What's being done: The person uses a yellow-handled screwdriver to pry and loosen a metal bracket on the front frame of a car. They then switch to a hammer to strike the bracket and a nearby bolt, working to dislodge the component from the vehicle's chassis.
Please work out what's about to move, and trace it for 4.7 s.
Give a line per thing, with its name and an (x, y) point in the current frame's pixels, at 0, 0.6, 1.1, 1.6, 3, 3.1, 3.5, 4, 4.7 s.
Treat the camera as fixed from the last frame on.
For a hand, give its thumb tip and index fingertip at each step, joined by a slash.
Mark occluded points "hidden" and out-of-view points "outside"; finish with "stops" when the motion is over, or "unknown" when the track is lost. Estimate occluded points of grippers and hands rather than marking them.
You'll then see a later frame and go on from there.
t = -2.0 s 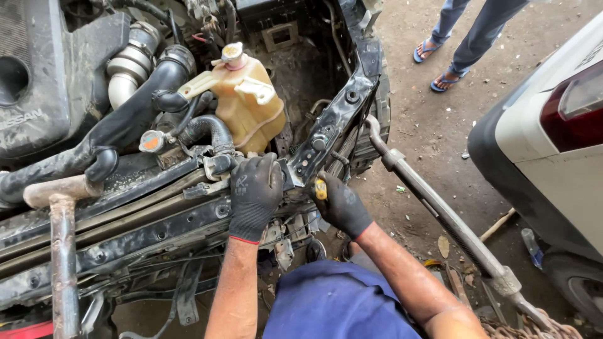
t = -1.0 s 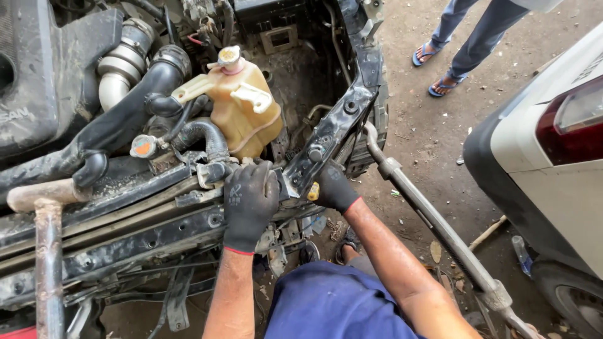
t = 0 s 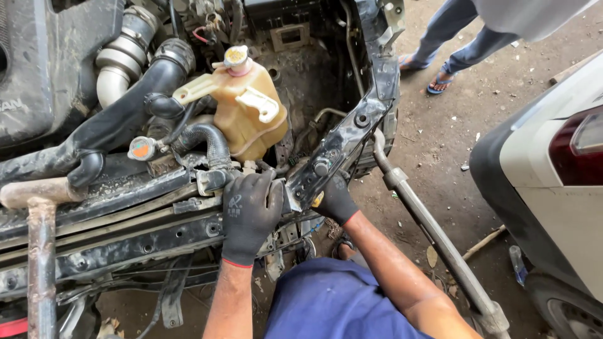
yellow-handled screwdriver: (318, 199) (302, 144) (305, 132) (309, 113) (359, 224) (360, 221) (351, 205) (337, 199) (332, 205)
left hand: (279, 186)/(271, 173) (276, 183)/(269, 173) (276, 182)/(267, 180) (273, 177)/(266, 178) (301, 183)/(285, 192) (304, 182)/(289, 187) (300, 174)/(283, 183) (299, 179)/(288, 182) (303, 178)/(292, 180)
right hand: (304, 195)/(304, 181) (309, 158)/(313, 159) (299, 148)/(297, 143) (301, 136)/(306, 132) (379, 228)/(377, 221) (383, 233)/(379, 225) (371, 218)/(368, 216) (356, 211)/(352, 208) (345, 218)/(335, 223)

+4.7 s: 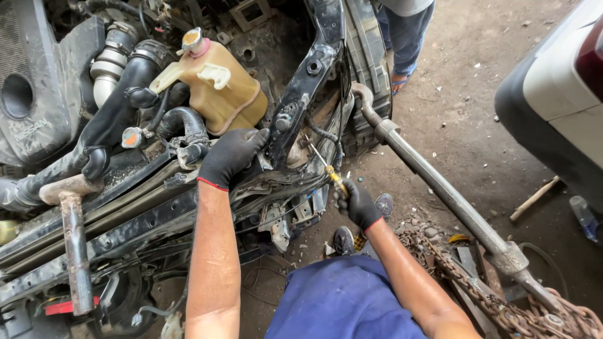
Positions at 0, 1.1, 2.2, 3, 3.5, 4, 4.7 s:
yellow-handled screwdriver: (331, 171) (316, 171) (301, 159) (302, 160) (304, 161) (304, 156) hidden
right hand: (346, 183)/(337, 189) (317, 190)/(319, 162) (292, 172)/(301, 145) (299, 163)/(295, 139) (295, 164)/(294, 142) (294, 161)/(288, 138) (295, 150)/(293, 143)

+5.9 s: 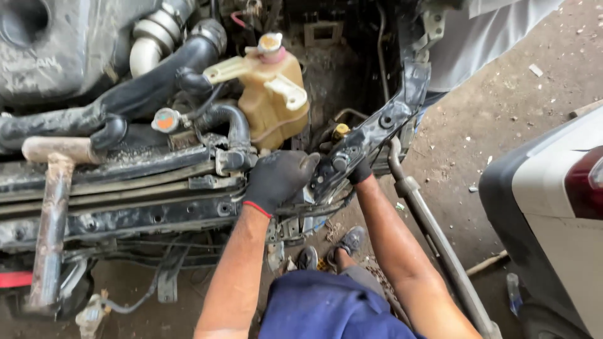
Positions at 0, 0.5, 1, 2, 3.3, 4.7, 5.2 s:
yellow-handled screwdriver: (340, 132) (322, 116) (320, 108) (386, 214) (355, 215) (354, 222) (349, 218)
left hand: (317, 155)/(305, 169) (315, 152)/(304, 166) (317, 152)/(307, 164) (370, 234)/(379, 245) (350, 207)/(358, 205) (354, 237)/(361, 236) (336, 210)/(350, 202)
right hand: (344, 131)/(338, 132) (338, 134)/(331, 135) (310, 122)/(304, 122) (381, 224)/(380, 207) (350, 229)/(359, 220) (358, 249)/(361, 225) (353, 234)/(353, 206)

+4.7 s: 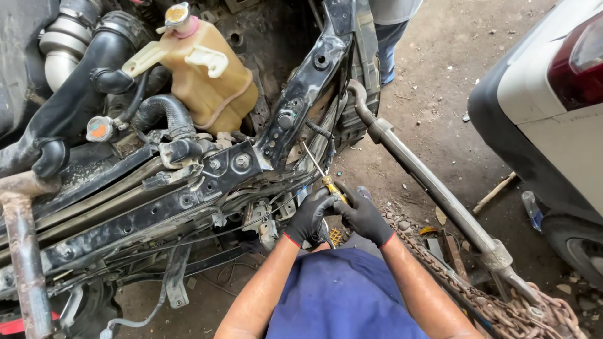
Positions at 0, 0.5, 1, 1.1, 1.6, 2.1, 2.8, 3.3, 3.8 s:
yellow-handled screwdriver: (328, 182) (316, 177) (313, 156) (310, 150) (315, 153) (317, 149) (329, 140) (286, 94) (270, 140)
left hand: (332, 196)/(340, 195) (305, 174)/(318, 163) (323, 162)/(325, 149) (327, 161)/(329, 148) (323, 162)/(329, 156) (328, 165)/(336, 171) (339, 183)/(330, 173) (334, 182)/(327, 181) (333, 157)/(322, 150)
right hand: (335, 206)/(335, 182) (320, 190)/(309, 160) (306, 164)/(304, 136) (307, 167)/(304, 137) (312, 166)/(308, 142) (314, 163)/(311, 140) (335, 119)/(335, 122) (282, 68)/(270, 87) (269, 128)/(266, 145)

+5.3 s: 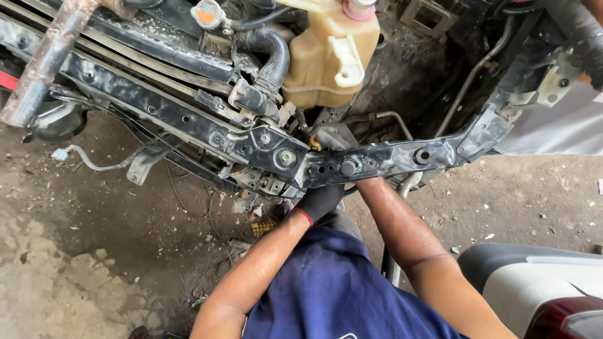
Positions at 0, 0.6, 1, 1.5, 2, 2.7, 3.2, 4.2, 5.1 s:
yellow-handled screwdriver: (316, 141) (320, 142) (343, 112) hidden hidden (373, 113) (373, 130) hidden (238, 193)
left hand: (343, 172)/(346, 165) (351, 171)/(350, 166) (359, 166)/(357, 160) (342, 204)/(346, 185) (267, 138)/(260, 117) (284, 182)/(270, 132) (280, 145)/(282, 125) (279, 161)/(288, 137) (234, 210)/(249, 181)
right hand: (318, 131)/(324, 140) (324, 129)/(330, 138) (357, 86)/(338, 114) (353, 76)/(355, 67) (357, 72)/(367, 75) (374, 91)/(385, 85) (355, 129)/(367, 117) (398, 140)/(404, 135) (285, 185)/(308, 167)

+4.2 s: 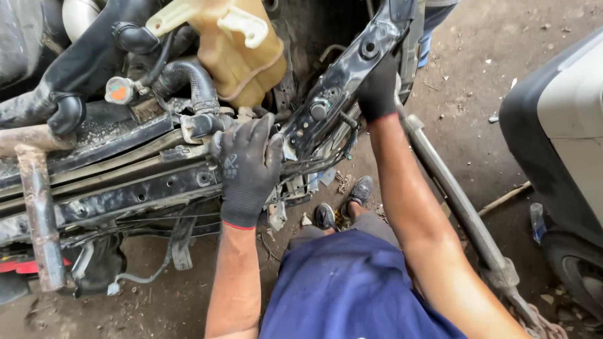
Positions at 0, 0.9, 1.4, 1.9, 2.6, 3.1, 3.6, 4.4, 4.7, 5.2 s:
yellow-handled screwdriver: hidden (266, 179) (218, 153) (224, 143) (240, 140) (248, 136) (247, 140) (241, 144) (237, 137) (240, 140)
ball-peen hammer with wrapped wooden handle: hidden hidden outside outside (339, 209) (345, 282) (324, 233) (336, 190) (295, 181) (311, 172)
left hand: (279, 136)/(270, 113) (274, 193)/(267, 164) (223, 162)/(200, 146) (229, 152)/(208, 138) (243, 152)/(226, 145) (243, 149)/(228, 140) (242, 151)/(229, 137) (235, 159)/(234, 134) (237, 151)/(230, 136) (235, 156)/(231, 138)
right hand: (359, 54)/(360, 48) (289, 126)/(292, 93) outside outside (313, 226)/(318, 226) (304, 265)/(305, 261) (294, 273)/(290, 246) (298, 191)/(294, 197) (273, 200)/(268, 213) (277, 177)/(277, 194)

